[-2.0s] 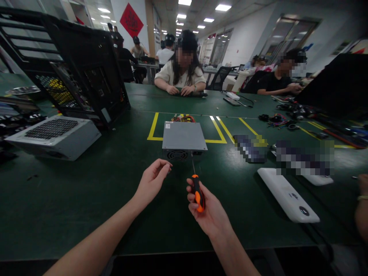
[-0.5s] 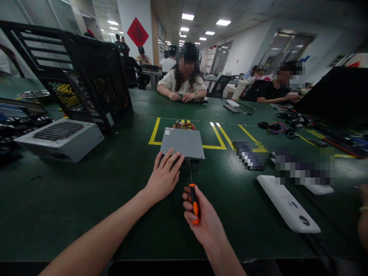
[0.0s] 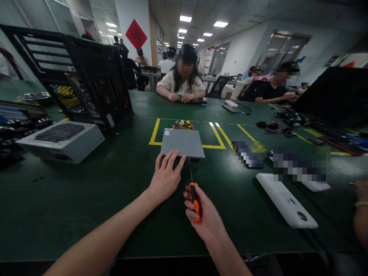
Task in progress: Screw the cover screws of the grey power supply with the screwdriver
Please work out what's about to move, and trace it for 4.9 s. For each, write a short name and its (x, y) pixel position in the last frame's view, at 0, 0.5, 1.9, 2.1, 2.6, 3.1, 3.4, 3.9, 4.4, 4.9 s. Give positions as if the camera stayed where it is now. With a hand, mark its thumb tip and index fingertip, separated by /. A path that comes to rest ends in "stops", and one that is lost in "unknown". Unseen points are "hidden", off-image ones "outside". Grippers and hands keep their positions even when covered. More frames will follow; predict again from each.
left hand: (177, 171)/(185, 156) (178, 173)/(185, 157) (179, 175)/(186, 164) (179, 175)/(185, 164) (179, 176)/(186, 164) (176, 172)/(187, 161) stops

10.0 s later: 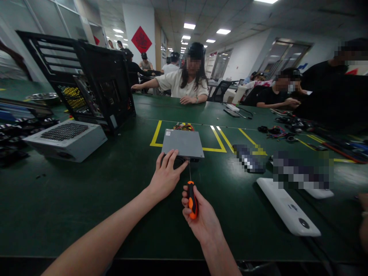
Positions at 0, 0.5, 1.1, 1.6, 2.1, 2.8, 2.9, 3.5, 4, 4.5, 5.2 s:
orange and black screwdriver: (191, 192) (190, 191) (191, 191) (194, 192) (194, 191) (196, 194) (197, 195) (199, 198) (200, 200) (200, 202) (192, 208)
left hand: (177, 172)/(188, 162) (177, 172)/(188, 161) (177, 172)/(188, 161) (178, 172)/(188, 161) (178, 172)/(188, 161) (178, 172)/(189, 162) (179, 172)/(189, 162) (179, 172)/(183, 169) (179, 176)/(181, 176) (182, 179)/(185, 178) (174, 171)/(180, 168)
right hand: (192, 187)/(186, 187) (192, 186)/(184, 184) (192, 186)/(188, 187) (194, 187)/(188, 186) (196, 186)/(189, 184) (197, 189)/(192, 189) (197, 189)/(192, 189) (199, 194)/(194, 194) (199, 194)/(194, 195) (200, 196)/(194, 198) (194, 199)/(183, 207)

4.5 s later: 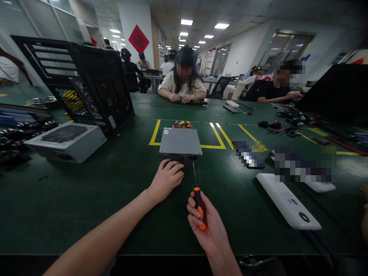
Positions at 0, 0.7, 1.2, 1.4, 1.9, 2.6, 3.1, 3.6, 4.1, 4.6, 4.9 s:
orange and black screwdriver: (198, 199) (189, 205) (190, 205) (189, 205) (188, 204) (188, 205) (190, 203) (198, 191) (236, 191) (230, 192) (219, 193)
small silver screw: hidden (176, 167) (177, 166) (175, 167) (175, 169) (176, 170) (181, 166) (190, 160) hidden hidden hidden
left hand: (181, 176)/(183, 176) (171, 169)/(177, 166) (170, 168)/(176, 166) (170, 168)/(176, 166) (172, 166)/(176, 167) (175, 166)/(177, 169) (175, 165)/(179, 167) (177, 169)/(180, 169) (183, 177)/(187, 176) (205, 185)/(201, 183) (190, 178)/(191, 178)
right hand: (198, 193)/(192, 194) (191, 196)/(181, 204) (192, 196)/(182, 204) (191, 195)/(181, 204) (190, 195)/(181, 203) (190, 196)/(181, 203) (190, 197)/(188, 200) (197, 186)/(195, 188) (237, 187)/(232, 186) (232, 190)/(226, 186) (221, 191)/(215, 187)

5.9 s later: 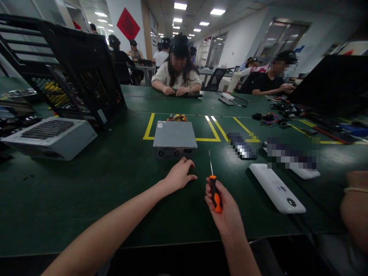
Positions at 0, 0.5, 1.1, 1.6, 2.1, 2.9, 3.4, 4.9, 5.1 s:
orange and black screwdriver: (214, 186) (215, 186) (212, 186) (195, 197) (185, 199) (187, 200) (191, 196) (206, 172) (208, 170)
small silver screw: hidden hidden hidden hidden (176, 161) (176, 162) (182, 160) (192, 151) (192, 151)
left hand: (196, 178)/(195, 170) (189, 173)/(187, 171) (187, 175)/(186, 175) (174, 159)/(177, 155) (176, 160)/(178, 161) (176, 162)/(179, 162) (177, 161)/(182, 158) (177, 162)/(181, 162) (178, 163)/(182, 163)
right hand: (215, 182)/(209, 180) (216, 182)/(210, 180) (214, 183)/(208, 180) (197, 194)/(191, 193) (185, 196)/(181, 196) (187, 196)/(183, 196) (191, 192)/(187, 191) (213, 180)/(212, 172) (208, 182)/(212, 171)

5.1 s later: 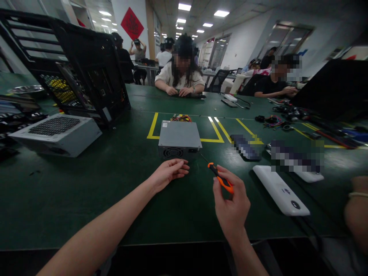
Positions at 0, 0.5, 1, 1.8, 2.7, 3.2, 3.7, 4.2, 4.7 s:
orange and black screwdriver: (215, 170) (214, 172) (212, 175) stops
left hand: (184, 163)/(187, 163) (185, 166)/(187, 165) (178, 162)/(183, 154) (180, 163)/(183, 155) (179, 164)/(184, 157) (182, 167)/(193, 157) stops
right hand: (215, 182)/(220, 172) (211, 182)/(209, 183) (208, 184)/(206, 187) stops

